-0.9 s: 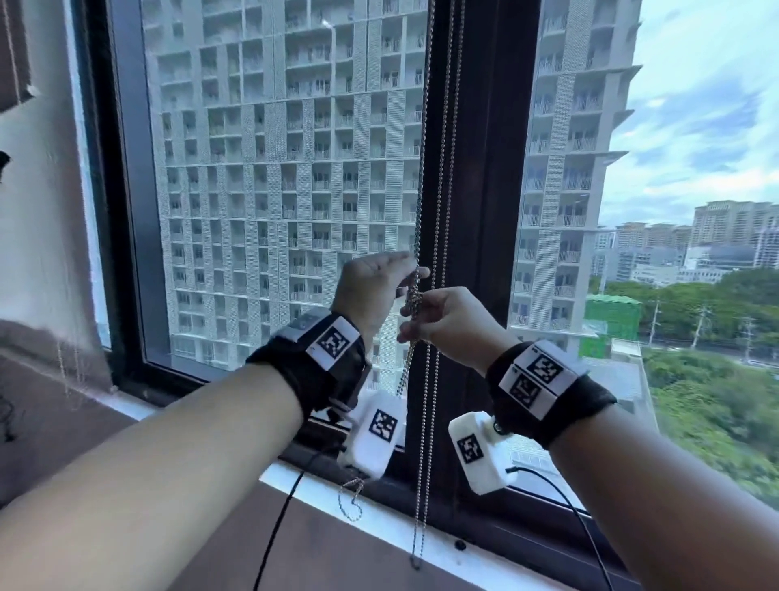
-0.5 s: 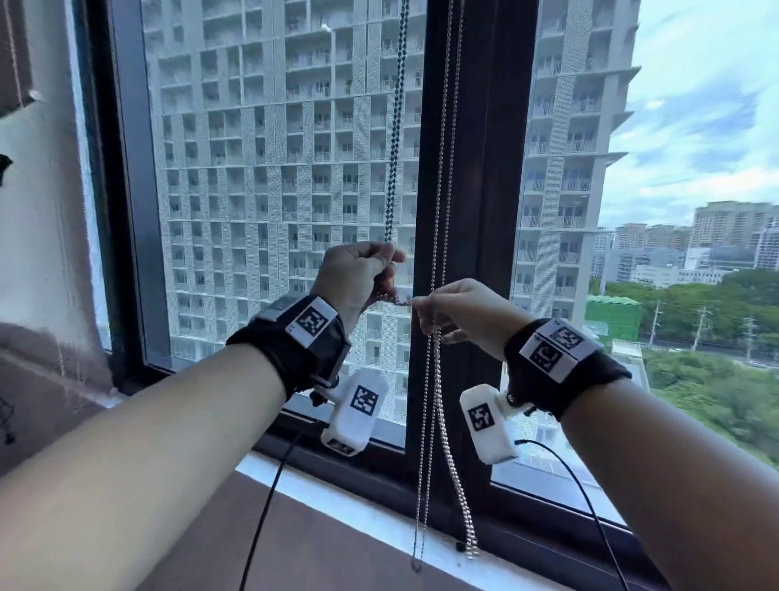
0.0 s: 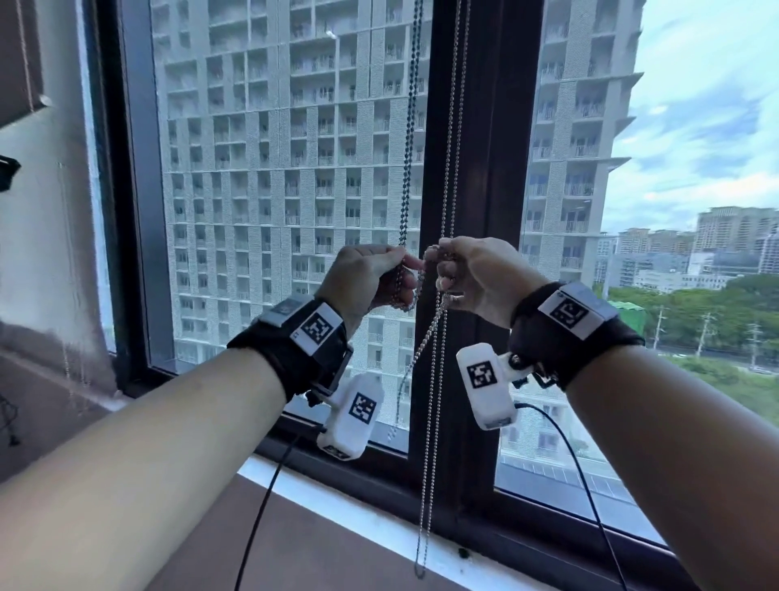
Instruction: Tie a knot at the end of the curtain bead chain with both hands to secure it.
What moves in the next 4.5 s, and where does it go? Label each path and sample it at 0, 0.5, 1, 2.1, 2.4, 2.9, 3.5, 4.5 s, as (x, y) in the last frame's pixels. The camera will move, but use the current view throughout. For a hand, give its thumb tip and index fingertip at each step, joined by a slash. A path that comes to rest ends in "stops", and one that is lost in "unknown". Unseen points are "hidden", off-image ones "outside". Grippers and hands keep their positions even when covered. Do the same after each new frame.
silver curtain bead chain: (409, 302) (414, 295) (415, 304) (416, 291) (418, 289) (424, 284) (436, 310) (417, 314)
left hand: (401, 252)/(418, 270) (425, 272)/(417, 277) (392, 251)/(396, 259) (416, 264)/(421, 274) (395, 261)/(398, 261) (404, 288)/(402, 292) (432, 309)/(425, 318) (427, 346)/(438, 371)
right hand: (440, 244)/(430, 258) (414, 210)/(402, 239) (416, 236)/(409, 247) (404, 231)/(405, 242) (406, 231)/(405, 240) (418, 268)/(420, 259) (428, 292)/(426, 293) (420, 298)/(430, 275)

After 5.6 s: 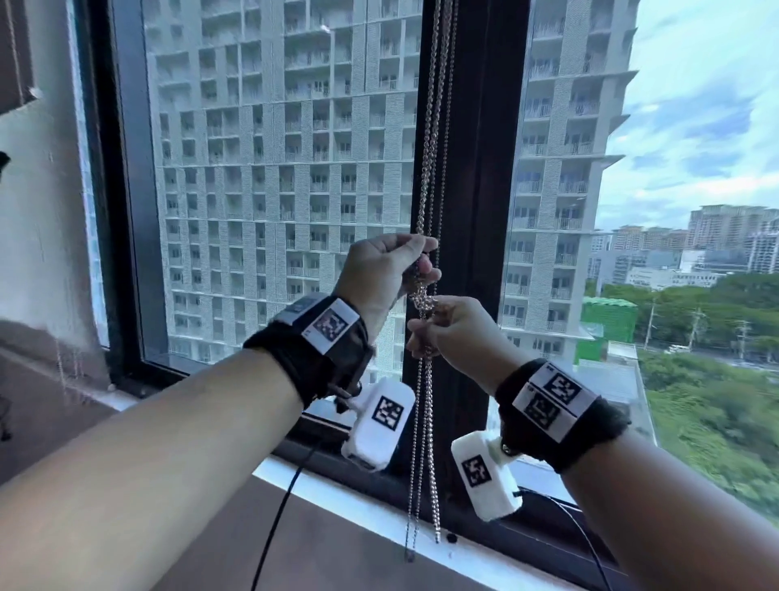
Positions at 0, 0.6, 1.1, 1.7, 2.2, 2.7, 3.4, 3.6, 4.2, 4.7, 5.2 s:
silver curtain bead chain: (421, 297) (405, 302) (421, 300) (434, 293) (434, 295) (422, 296) (424, 318) (427, 319) (427, 321) (419, 315) (419, 314)
left hand: (421, 244)/(434, 252) (401, 257)/(419, 262) (417, 262)/(409, 272) (438, 275)/(451, 286) (437, 276)/(449, 284) (400, 265)/(402, 296) (405, 366)/(411, 381) (413, 350)/(423, 366) (426, 332)/(445, 343) (420, 350)/(430, 373) (420, 346)/(434, 363)
right hand: (411, 324)/(412, 328) (444, 239)/(429, 235) (423, 232)/(423, 240) (420, 235)/(420, 239) (419, 240)/(416, 243) (419, 245)/(418, 250) (419, 282)/(433, 307) (420, 283)/(429, 306) (421, 293)/(424, 308) (404, 333)/(410, 324) (406, 329)/(409, 313)

